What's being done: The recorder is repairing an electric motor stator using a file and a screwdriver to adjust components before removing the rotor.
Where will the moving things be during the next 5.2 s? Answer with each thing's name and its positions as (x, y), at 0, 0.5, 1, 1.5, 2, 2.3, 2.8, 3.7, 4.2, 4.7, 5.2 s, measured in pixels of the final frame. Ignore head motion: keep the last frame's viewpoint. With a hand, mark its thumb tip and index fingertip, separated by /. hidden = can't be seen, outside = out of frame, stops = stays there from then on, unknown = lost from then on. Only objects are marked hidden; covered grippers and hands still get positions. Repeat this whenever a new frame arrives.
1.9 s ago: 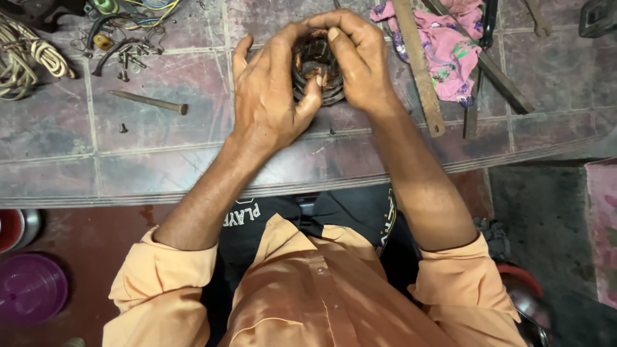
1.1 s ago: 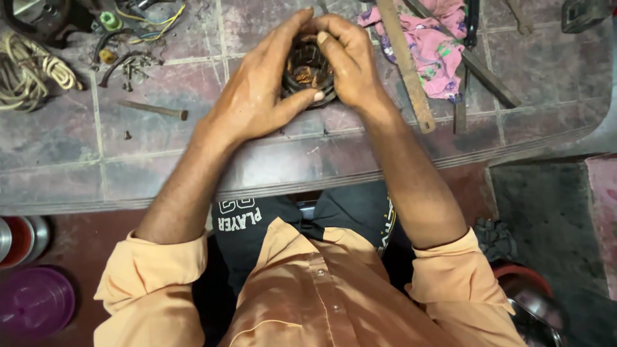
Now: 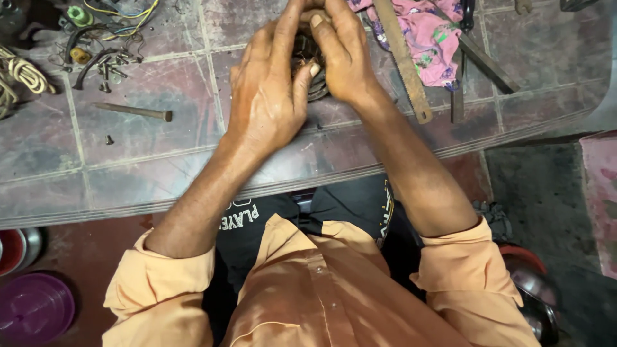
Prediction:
motor stator with copper windings in dark housing: (308, 58) (304, 71) (322, 80) (318, 65) (320, 73) (325, 87) (329, 93) (282, 54) (281, 56) (277, 47) (285, 37)
left hand: (309, 69)/(291, 5) (285, 51)/outside (308, 74)/(310, 59) (313, 92)/(314, 78) (312, 111)/(316, 95) (306, 143)/(319, 118) (308, 146)/(323, 124) (253, 34)/(266, 39) (255, 33)/(253, 29) (279, 87)/(268, 9) (261, 49)/(257, 6)
right hand: (316, 19)/(302, 4) (322, 21)/(306, 6) (346, 21)/(319, 5) (347, 21)/(332, 5) (351, 24)/(328, 12) (336, 38)/(311, 45) (333, 63)/(310, 54) (305, 94)/(302, 15) (304, 95)/(304, 17) (303, 84)/outside (310, 48)/(318, 4)

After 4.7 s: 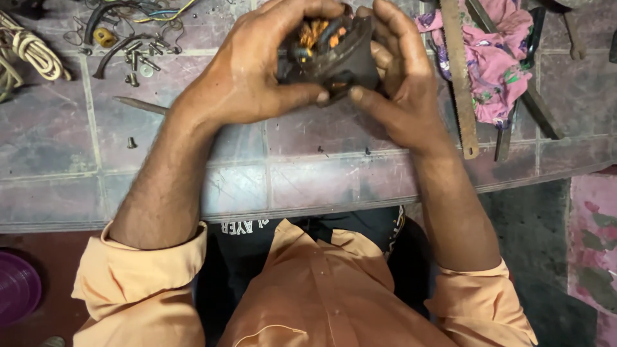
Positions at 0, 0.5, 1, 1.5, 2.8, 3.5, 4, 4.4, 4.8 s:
motor stator with copper windings in dark housing: (330, 52) (337, 41) (331, 40) (332, 40) (335, 34) (331, 52) (332, 48) (332, 54) (329, 53)
long screwdriver with blue handle and yellow sleeve: hidden hidden hidden hidden (395, 60) (451, 132) (428, 164) (407, 169) (419, 174)
left hand: (325, 96)/(336, 11) (309, 50)/(313, 2) (281, 17)/(295, 3) (302, 36)/outside (324, 66)/outside (338, 102)/(343, 6) (343, 98)/outside (341, 102)/(333, 1) (339, 98)/(328, 15)
right hand: (348, 96)/(381, 6) (364, 59)/(377, 11) (367, 58)/(378, 19) (371, 56)/(379, 12) (405, 88)/(440, 47) (481, 226)/(468, 177) (455, 246)/(473, 224) (443, 240)/(450, 219) (471, 253)/(472, 228)

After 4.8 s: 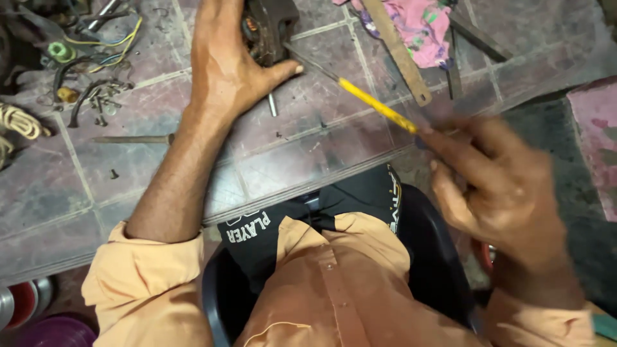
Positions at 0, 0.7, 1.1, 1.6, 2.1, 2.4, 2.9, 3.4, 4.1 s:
long screwdriver with blue handle and yellow sleeve: (366, 99) (380, 61) (386, 44) (321, 66) (270, 39) (293, 80) (353, 72) (354, 87) (385, 86)
left hand: (292, 69)/outside (284, 63)/outside (283, 65)/outside (285, 87)/outside (273, 43)/(256, 8) (278, 63)/outside (274, 66)/(251, 9) (273, 62)/(246, 1) (276, 66)/outside

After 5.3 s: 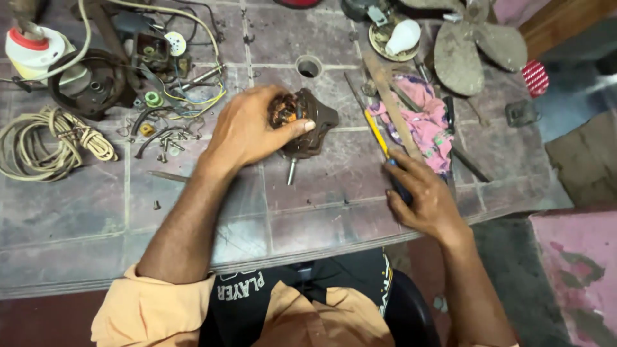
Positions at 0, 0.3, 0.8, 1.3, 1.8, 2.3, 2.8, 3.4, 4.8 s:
motor stator with copper windings in dark housing: (303, 122) (305, 122) (305, 121) (306, 115) (301, 115) (295, 109) (296, 113) (259, 101) (286, 112)
left hand: (307, 125)/(285, 97) (288, 91)/(278, 100) (290, 113)/(280, 109) (282, 116)/(292, 124) (287, 122)/(289, 126) (302, 126)/(279, 85) (299, 130)/(263, 90) (268, 144)/(240, 65) (259, 103)/(256, 83)
right hand: (391, 191)/(388, 166) (399, 174)/(400, 152) (311, 153)/(308, 71) (308, 151)/(302, 76) (298, 157)/(304, 78) (287, 148)/(309, 76) (302, 147)/(304, 80) (310, 109)/(316, 84) (495, 149)/(494, 148)

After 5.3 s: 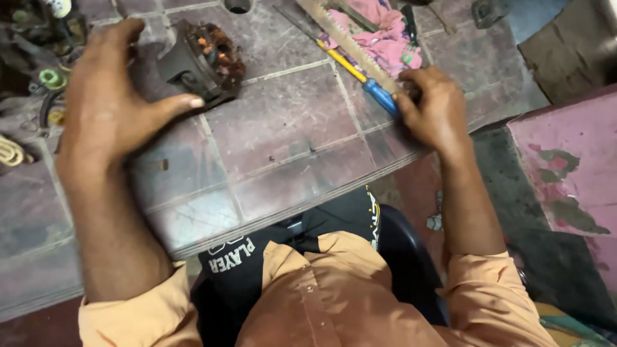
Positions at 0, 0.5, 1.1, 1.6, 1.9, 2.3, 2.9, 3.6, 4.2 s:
motor stator with copper windings in dark housing: (201, 64) (184, 63) (202, 66) (208, 64) (208, 66) (204, 71) (207, 84) (219, 77) (224, 78)
rusty flat serrated file blade: (352, 48) (373, 33) (299, 60) (231, 61) (229, 63) (222, 62) (232, 78) (260, 78) (324, 50)
left hand: (195, 106)/(134, 25) (214, 108)/(141, 13) (237, 108)/(160, 27) (242, 112)/(175, 31) (241, 107)/(178, 31) (236, 97)/(174, 30) (196, 72)/(180, 42) (204, 63)/(199, 39) (209, 66)/(200, 38)
right hand: (398, 95)/(402, 80) (421, 74)/(426, 76) (304, 124)/(301, 102) (270, 118)/(250, 70) (269, 122)/(250, 76) (286, 144)/(266, 107) (287, 164)/(277, 125) (295, 166)/(295, 127) (326, 122)/(345, 84)

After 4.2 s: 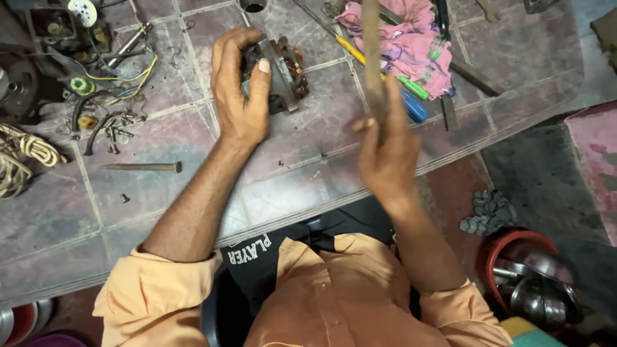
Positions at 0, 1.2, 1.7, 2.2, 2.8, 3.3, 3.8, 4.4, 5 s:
motor stator with copper windings in dark housing: (276, 75) (276, 76) (275, 74) (256, 72) (240, 71) (266, 97) (276, 103) (255, 86) (263, 82)
rusty flat serrated file blade: (372, 48) (368, 66) (385, 70) (383, 68) (379, 65) (373, 65) stops
left hand: (264, 64)/(257, 38) (267, 68)/(261, 39) (306, 123)/(257, 29) (275, 99)/(236, 39) (214, 65)/(231, 48) (261, 85)/(266, 55) (278, 100)/(280, 63) (214, 53)/(245, 47) (220, 51)/(232, 67)
right hand: (370, 119)/(392, 82) (361, 141)/(380, 101) (371, 146)/(394, 103) (369, 148)/(392, 103) (366, 150)/(390, 103) (359, 149)/(386, 103) stops

